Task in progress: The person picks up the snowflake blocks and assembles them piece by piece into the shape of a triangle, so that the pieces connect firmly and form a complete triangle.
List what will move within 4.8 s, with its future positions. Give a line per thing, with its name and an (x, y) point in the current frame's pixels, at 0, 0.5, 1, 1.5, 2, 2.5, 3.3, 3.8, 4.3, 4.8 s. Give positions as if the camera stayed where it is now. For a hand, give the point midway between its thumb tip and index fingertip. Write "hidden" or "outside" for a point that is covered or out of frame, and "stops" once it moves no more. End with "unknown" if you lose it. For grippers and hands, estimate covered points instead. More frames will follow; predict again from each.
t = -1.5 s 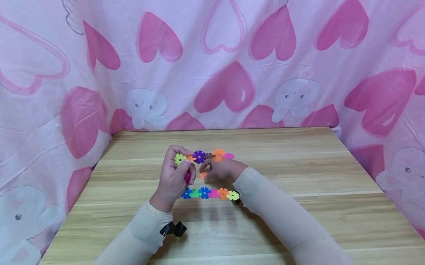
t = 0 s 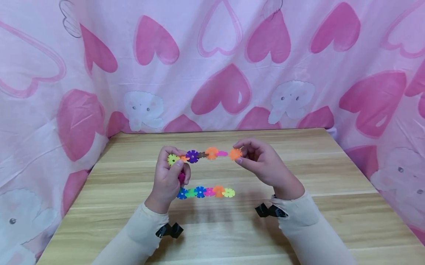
multicolored snowflake block assembly: (197, 174) (199, 176) (200, 177) (202, 178) (191, 166) (192, 162) (210, 168) (217, 170) (225, 172) (215, 160)
orange snowflake block: (236, 154) (236, 156) (236, 157) (237, 154) (220, 140) (217, 133) (240, 146) (242, 145) (237, 141) (215, 130)
left hand: (183, 158) (183, 160) (185, 162) (188, 162) (172, 154) (170, 154) (196, 160) (202, 165) (212, 168) (201, 161)
right hand: (237, 155) (237, 156) (236, 158) (236, 154) (225, 165) (223, 160) (234, 146) (237, 146) (238, 140) (228, 170)

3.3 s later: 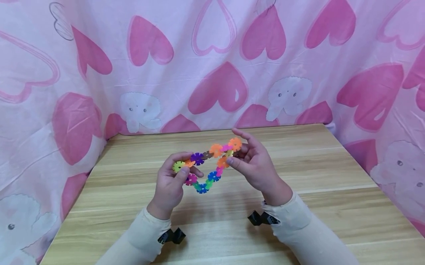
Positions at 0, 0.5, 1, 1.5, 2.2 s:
multicolored snowflake block assembly: (206, 167) (213, 169) (222, 171) (212, 160) (218, 170)
orange snowflake block: (235, 144) (238, 143) (233, 140) (211, 129) (215, 146)
left hand: (191, 160) (198, 165) (209, 167) (197, 160) (207, 179)
right hand: (229, 145) (233, 144) (234, 139) (225, 169) (231, 177)

